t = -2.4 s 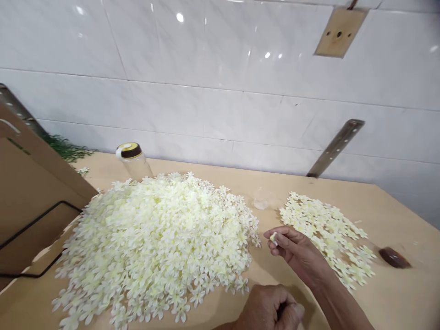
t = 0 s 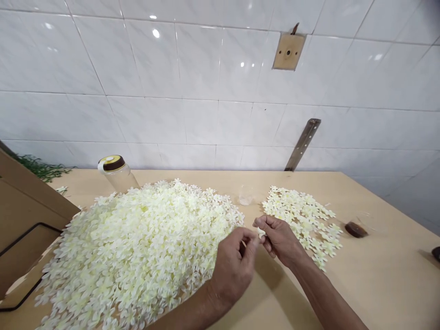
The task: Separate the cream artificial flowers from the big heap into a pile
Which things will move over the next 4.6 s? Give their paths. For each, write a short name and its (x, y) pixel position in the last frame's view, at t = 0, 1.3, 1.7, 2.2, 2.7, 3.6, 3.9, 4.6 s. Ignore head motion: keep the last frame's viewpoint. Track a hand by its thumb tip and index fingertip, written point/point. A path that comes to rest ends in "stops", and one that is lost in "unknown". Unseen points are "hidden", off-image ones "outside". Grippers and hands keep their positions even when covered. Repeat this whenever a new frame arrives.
cream artificial flower: (261, 234) (247, 231) (242, 225) (243, 226) (247, 228) (244, 225) (243, 225) (254, 222)
left hand: (259, 242)/(260, 245) (244, 226)/(246, 232) (236, 218)/(239, 222) (237, 219)/(239, 224) (243, 222)/(244, 231) (244, 224)/(244, 233) (243, 227)/(245, 234) (237, 221)/(238, 222)
right hand: (255, 220)/(257, 232) (252, 226)/(250, 226) (257, 220)/(250, 216) (253, 225)/(253, 238) (252, 228)/(244, 217) (246, 229)/(243, 216) (245, 231)/(239, 218) (253, 224)/(249, 217)

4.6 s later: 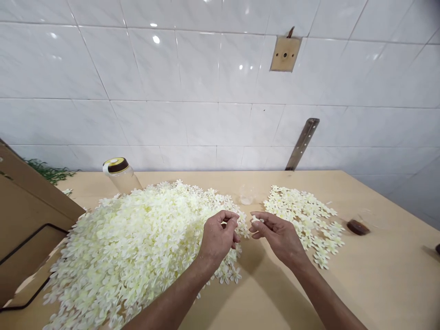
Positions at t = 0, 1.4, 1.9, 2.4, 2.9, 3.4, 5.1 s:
cream artificial flower: (255, 220) (264, 215) (261, 218) (246, 231) (238, 247) (233, 243) (230, 245)
left hand: (239, 219)/(240, 220) (260, 255)/(261, 255) (237, 233)/(236, 221) (241, 236)/(245, 234) (239, 240)/(236, 250) (237, 244)/(235, 251) (229, 245)/(228, 253)
right hand: (255, 222)/(251, 216) (260, 217)/(259, 211) (261, 216)/(259, 222) (251, 227)/(249, 230) (237, 251)/(238, 246) (240, 241)/(239, 246) (243, 205)/(245, 200)

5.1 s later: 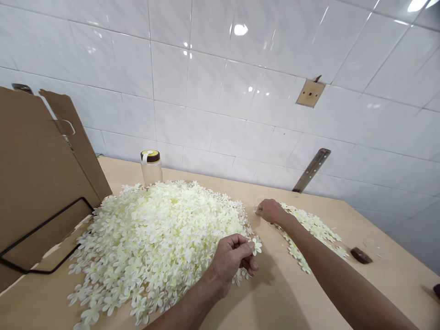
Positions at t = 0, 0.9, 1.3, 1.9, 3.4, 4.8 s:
cream artificial flower: (256, 245) (250, 237) (243, 229) (245, 238) (262, 230) (251, 246)
left hand: (257, 244)/(253, 252) (249, 231)/(247, 242) (243, 224)/(240, 234) (249, 232)/(247, 243) (251, 234)/(247, 242) (252, 234)/(249, 245)
right hand: (256, 214)/(256, 211) (269, 194)/(268, 194) (253, 230)/(248, 222) (248, 241)/(246, 240) (266, 224)/(260, 236) (254, 237)/(251, 245)

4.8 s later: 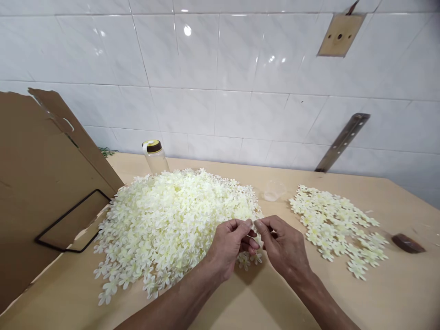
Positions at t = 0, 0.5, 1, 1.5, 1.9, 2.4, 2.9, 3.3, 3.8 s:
cream artificial flower: (255, 233) (252, 224) (257, 230) (257, 224) (257, 223) (252, 223) (257, 229) (255, 227) (256, 223)
right hand: (259, 223)/(257, 231) (256, 223)/(252, 223) (260, 222)/(258, 230) (265, 214)/(259, 229) (270, 211)/(269, 221) (256, 226)/(253, 221) (262, 222)/(258, 229) (260, 217)/(260, 232) (265, 215)/(263, 210)

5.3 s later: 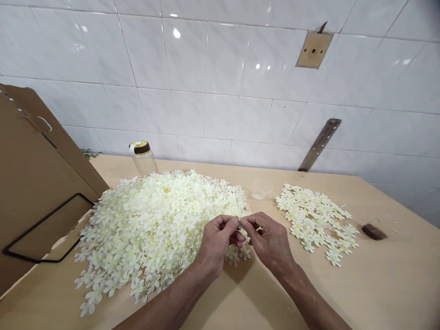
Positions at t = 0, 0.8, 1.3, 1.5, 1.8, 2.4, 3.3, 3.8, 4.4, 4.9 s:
right hand: (244, 221)/(241, 224) (244, 219)/(242, 222) (247, 220)/(243, 226) (247, 218)/(244, 229) (245, 218)/(245, 225) (247, 219)/(243, 224) (245, 220)/(247, 232) (245, 220)/(244, 231) (245, 218)/(248, 237) (245, 220)/(241, 226)

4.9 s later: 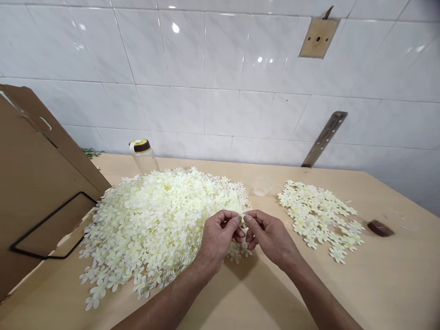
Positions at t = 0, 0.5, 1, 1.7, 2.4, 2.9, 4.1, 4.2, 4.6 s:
right hand: (246, 217)/(242, 223) (246, 219)/(243, 223) (246, 216)/(246, 223) (249, 217)/(249, 227) (243, 221)/(246, 230) (251, 213)/(254, 232) (252, 213)/(253, 228) (252, 213)/(255, 229) (256, 209)/(259, 230)

